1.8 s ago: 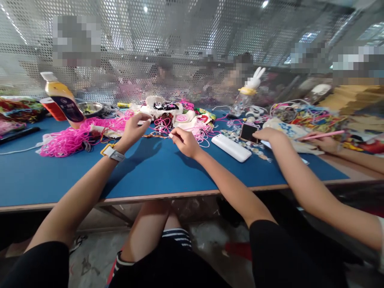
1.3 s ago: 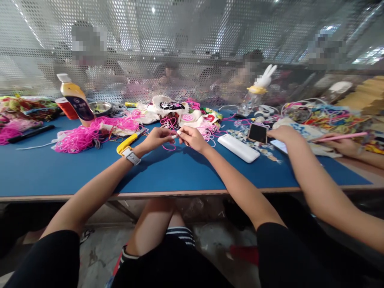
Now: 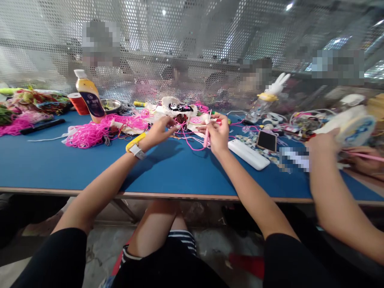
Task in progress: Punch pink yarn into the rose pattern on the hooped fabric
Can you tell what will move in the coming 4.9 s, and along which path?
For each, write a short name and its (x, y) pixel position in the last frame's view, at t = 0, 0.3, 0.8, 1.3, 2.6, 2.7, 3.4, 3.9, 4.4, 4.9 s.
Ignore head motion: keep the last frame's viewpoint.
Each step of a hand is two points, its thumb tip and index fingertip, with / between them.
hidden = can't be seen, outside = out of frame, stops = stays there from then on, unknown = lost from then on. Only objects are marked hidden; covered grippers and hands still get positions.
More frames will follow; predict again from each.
pink punch needle: (207, 134) (197, 132) (228, 127) (238, 128) stops
strand of bright pink yarn: (191, 146) (185, 136) (211, 157) (214, 161) (214, 171) (214, 171) (213, 172) (213, 173) (212, 174) (200, 178)
left hand: (175, 128)/(174, 126) (202, 152)/(203, 145) (209, 165)/(202, 174) (208, 172)/(198, 176) (204, 185)/(195, 186) (204, 186)/(194, 186) (201, 189)/(192, 188) (200, 190)/(191, 189) (205, 187)/(199, 185) (204, 120)/(205, 115)
right hand: (204, 120)/(209, 117) (207, 125)/(203, 117) (223, 117)/(223, 114) (224, 118)/(221, 120) (226, 123)/(224, 122) (226, 123)/(225, 122) (226, 121)/(224, 122) (227, 121)/(224, 123) (226, 121)/(225, 122) (232, 117)/(225, 122)

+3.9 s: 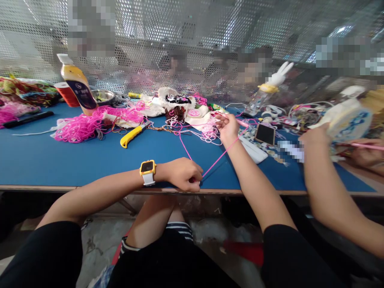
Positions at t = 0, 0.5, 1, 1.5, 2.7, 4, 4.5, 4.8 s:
pink punch needle: (238, 122) (239, 121) (238, 121) (248, 120) (240, 110) (276, 116) (204, 114) (178, 140)
hooped fabric with rose pattern: (194, 113) (194, 113) (201, 112) (205, 108) (198, 122) (105, 153) (165, 48) (152, 74)
strand of bright pink yarn: (210, 168) (209, 169) (198, 172) (199, 169) (207, 162) (220, 170) (185, 150) (180, 153)
left hand: (197, 186)/(188, 184) (202, 182)/(196, 180) (202, 113)/(203, 108) (208, 103)/(209, 99) (191, 118)/(193, 96) (102, 140)/(109, 136) (148, 70)/(152, 53) (141, 87)/(139, 70)
right hand: (225, 115)/(223, 116) (225, 114)/(223, 116) (230, 109)/(224, 115) (242, 107)/(234, 113) (212, 109)/(219, 105) (267, 105)/(265, 107) (191, 104)/(196, 110) (170, 143)/(174, 139)

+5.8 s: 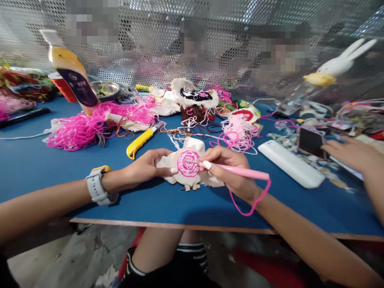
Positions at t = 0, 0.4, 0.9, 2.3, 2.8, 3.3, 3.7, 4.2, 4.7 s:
pink punch needle: (237, 170) (225, 180) (223, 187) hidden (223, 157) (228, 158) (217, 146) (218, 147) (218, 164)
hooped fabric with rose pattern: (188, 163) (187, 164) (188, 164) (202, 142) (203, 143) (205, 145) (204, 146) stops
strand of bright pink yarn: (247, 213) (240, 214) (237, 219) hidden (240, 173) (247, 172) (228, 165) (230, 166) (237, 182)
left hand: (180, 173)/(179, 162) (179, 175)/(179, 161) (178, 175)/(179, 161) (199, 147)/(193, 142) (198, 148)/(192, 142) (199, 147)/(193, 146) (197, 148)/(194, 148) stops
right hand: (203, 163)/(204, 165) (192, 175)/(195, 172) (192, 180)/(197, 181) unknown

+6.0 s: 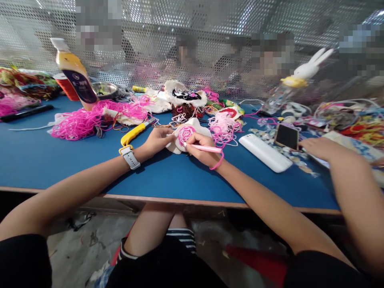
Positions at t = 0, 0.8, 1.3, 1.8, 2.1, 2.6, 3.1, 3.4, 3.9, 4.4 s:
pink punch needle: (205, 148) (214, 141) (201, 148) (211, 154) (211, 155) (211, 157) (209, 156) (203, 155) (213, 159) (210, 160)
strand of bright pink yarn: (217, 164) (223, 159) (215, 163) (224, 171) (225, 171) (225, 173) (224, 172) (218, 170) (226, 173) (224, 174)
right hand: (182, 146)/(188, 149) (185, 139)/(192, 141) (184, 147)/(186, 147) (190, 150)/(197, 152) (191, 151)/(196, 151) (191, 151)/(197, 153) (191, 151)/(197, 153) (187, 150)/(191, 153) (193, 153)/(199, 155) (192, 152)/(197, 154)

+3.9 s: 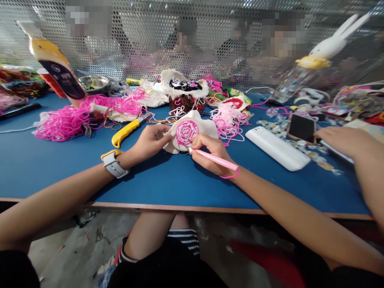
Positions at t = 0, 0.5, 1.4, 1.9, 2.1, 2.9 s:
pink punch needle: (215, 159) (212, 160) (214, 158) (221, 153) (218, 154) (226, 151)
strand of bright pink yarn: (231, 176) (228, 177) (231, 176) (236, 172) (234, 174) (239, 170)

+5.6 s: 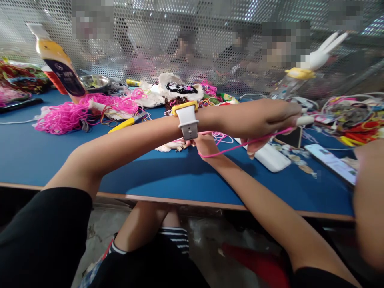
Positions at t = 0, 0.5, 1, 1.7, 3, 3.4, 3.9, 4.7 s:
pink punch needle: hidden hidden (214, 137) (198, 143) (203, 152) (199, 155) (207, 152) (207, 153)
hooped fabric with rose pattern: (178, 144) (178, 144) (178, 144) (173, 134) stops
strand of bright pink yarn: (234, 148) (231, 145) (229, 155) (213, 180) (220, 181) (220, 182) (220, 193) (216, 193)
left hand: (298, 125)/(285, 133) (298, 113)/(280, 127) (307, 124)/(294, 135) (172, 132)/(166, 135) (168, 128)/(169, 126) stops

